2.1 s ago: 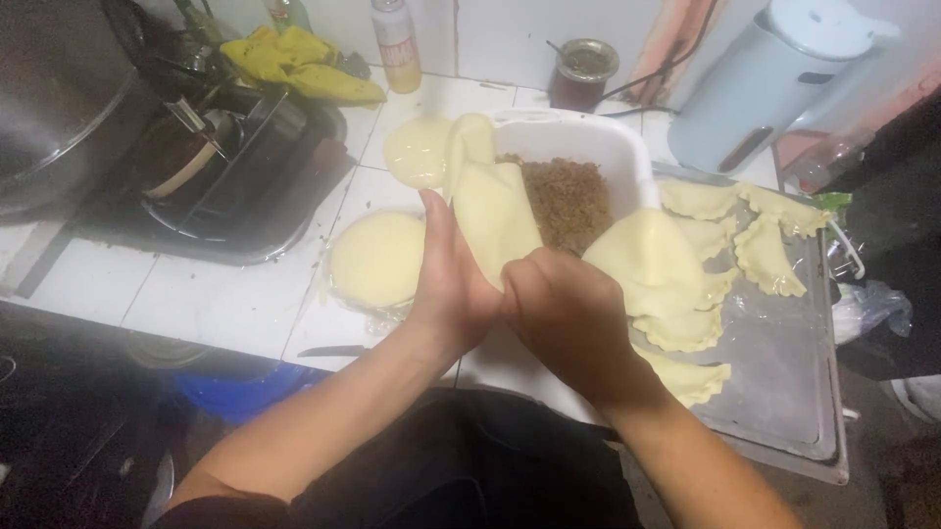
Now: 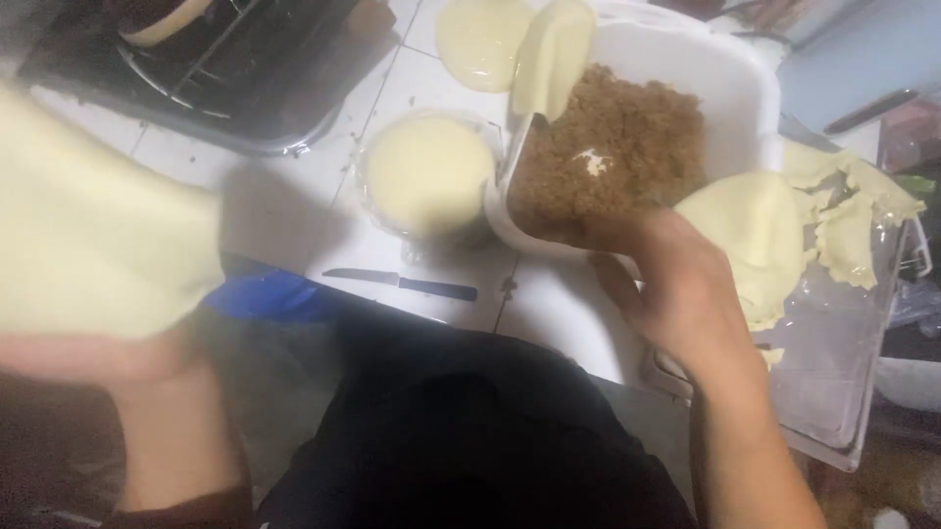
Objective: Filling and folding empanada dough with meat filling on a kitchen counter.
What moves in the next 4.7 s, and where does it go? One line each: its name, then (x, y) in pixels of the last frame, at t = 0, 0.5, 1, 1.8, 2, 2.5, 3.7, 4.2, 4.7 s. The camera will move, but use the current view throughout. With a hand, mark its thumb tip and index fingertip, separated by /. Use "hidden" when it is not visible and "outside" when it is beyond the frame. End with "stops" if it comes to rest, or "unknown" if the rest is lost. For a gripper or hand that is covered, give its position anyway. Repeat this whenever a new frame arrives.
round empanada dough disc: hidden hidden (214, 187) (371, 185) (413, 200) (429, 213) (535, 130) (610, 156) (563, 118)
metal spoon: hidden (622, 224) (660, 180) hidden hidden hidden hidden (705, 123) (703, 180)
right hand: (604, 261)/(604, 236) (648, 239)/(648, 224) (688, 187)/(693, 184) (699, 153)/(699, 163) (649, 209)/(647, 215) (672, 180)/(673, 190) (647, 201)/(653, 211) (740, 202)/(729, 167) (739, 197)/(729, 188)

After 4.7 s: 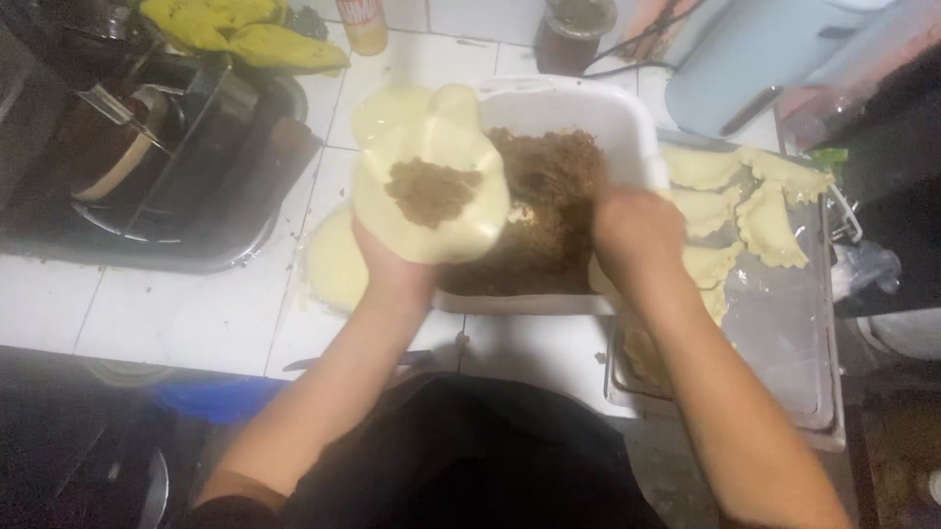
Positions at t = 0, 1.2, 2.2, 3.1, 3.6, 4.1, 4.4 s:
round empanada dough disc: (431, 191) (460, 210) (455, 205) (480, 221) (435, 225) (319, 255) (141, 329)
metal spoon: (576, 209) (515, 207) (574, 187) (640, 307) stops
left hand: (388, 172)/(406, 144) (499, 211)/(464, 152) (432, 178)/(450, 148) (525, 236)/(485, 166) (480, 241)/(423, 187) (273, 241)/(303, 210) (54, 354)/(76, 305)
right hand: (613, 215)/(605, 209) (561, 262)/(533, 223) (609, 247)/(592, 208) (529, 292)/(525, 283) (472, 297)/(500, 278) (412, 302)/(433, 273) (191, 181)/(176, 175)

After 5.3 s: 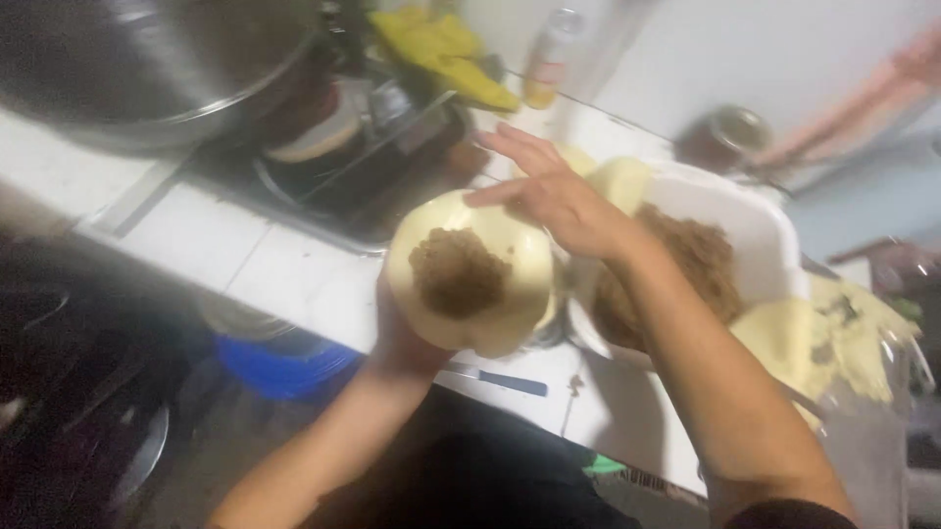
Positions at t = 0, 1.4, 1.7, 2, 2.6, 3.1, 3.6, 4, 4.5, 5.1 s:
round empanada dough disc: (469, 273) (610, 266) (606, 262) (604, 270) (657, 274) (648, 265) (661, 264) (658, 274) (665, 266) (693, 282)
left hand: (498, 282)/(470, 228) (588, 230)/(606, 213) (564, 225)/(596, 205) (573, 233)/(600, 216) (671, 260)/(665, 225) (613, 233)/(663, 219) (731, 276)/(704, 228) (611, 216)/(695, 233) (624, 217)/(692, 243) (715, 312)/(685, 212)

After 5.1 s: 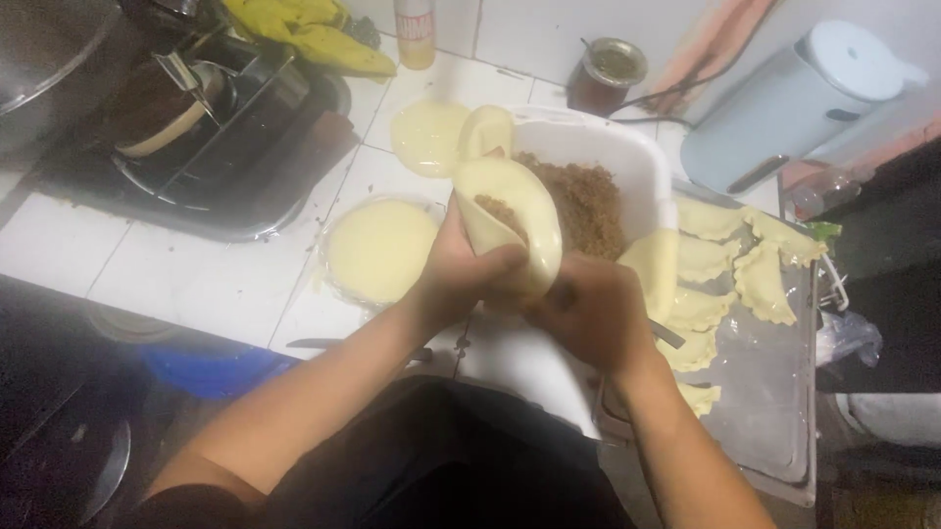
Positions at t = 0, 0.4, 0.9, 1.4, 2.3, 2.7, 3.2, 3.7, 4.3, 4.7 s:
round empanada dough disc: (510, 228) (515, 231) (533, 252) (536, 257) (539, 277) (541, 275) (490, 197) (563, 209) (579, 204) (580, 202)
left hand: (517, 254)/(498, 156) (499, 233)/(518, 174) (505, 241)/(543, 234) (524, 319)/(543, 225) (524, 329)/(549, 262) (535, 322)/(557, 258) (474, 192)/(486, 160) (504, 272)/(490, 206) (511, 269)/(505, 250) (518, 277)/(523, 251)
right hand: (523, 299)/(538, 291) (515, 290)/(547, 302) (519, 292)/(532, 292) (539, 273)/(557, 291) (552, 245)/(573, 249) (556, 223)/(555, 220) (492, 334)/(476, 318) (619, 197)/(555, 172) (643, 185)/(590, 152) (642, 175)/(593, 145)

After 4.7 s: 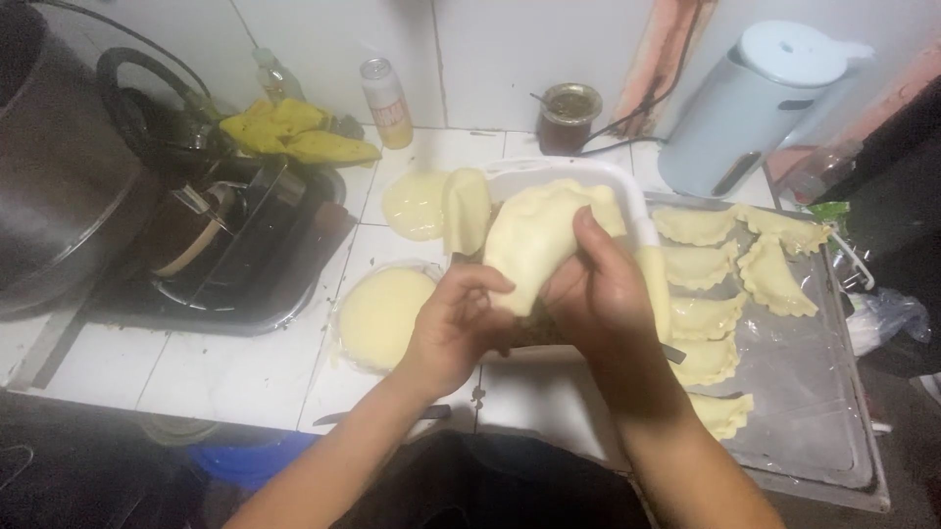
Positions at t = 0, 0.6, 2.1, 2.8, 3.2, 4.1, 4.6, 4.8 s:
round empanada dough disc: (541, 241) (538, 241) (503, 263) (517, 265) stops
left hand: (504, 318)/(502, 294) (505, 318)/(491, 300) (469, 339)/(466, 262) (457, 327)/(479, 299) (479, 329)/(478, 314) (487, 318)/(490, 294) stops
right hand: (585, 207)/(539, 190) (575, 207)/(532, 189) (516, 248)/(490, 237) (548, 231)/(507, 221) (539, 237)/(505, 223) (534, 256)/(504, 244) (531, 272)/(505, 237) (528, 273)/(504, 239)

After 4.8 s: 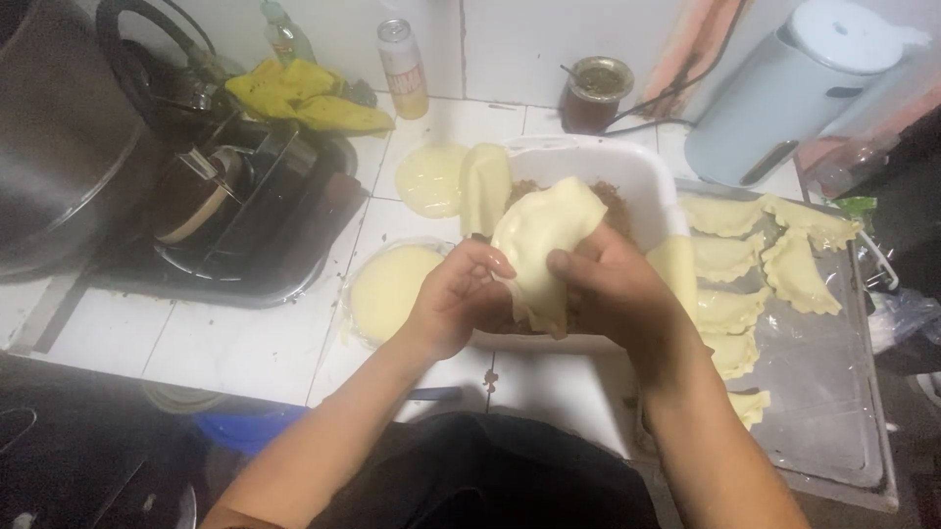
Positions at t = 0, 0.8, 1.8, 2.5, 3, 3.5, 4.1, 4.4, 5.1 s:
round empanada dough disc: (544, 247) (535, 252) (534, 261) (535, 276) (542, 277) (536, 291) (545, 304) (541, 319) (546, 349)
left hand: (501, 293)/(506, 274) (504, 277)/(501, 278) (502, 291)/(502, 290) (503, 304)/(501, 288) (513, 320)/(514, 295) (495, 300)/(501, 288) (498, 322)/(505, 298) (506, 323)/(494, 293) (501, 350)/(503, 339)
right hand: (557, 253)/(529, 217) (543, 254)/(521, 215) (546, 270)/(517, 223) (550, 276)/(514, 242) (554, 269)/(527, 257) (546, 290)/(522, 275) (561, 316)/(540, 296) (552, 343)/(529, 315) (566, 395)/(533, 338)

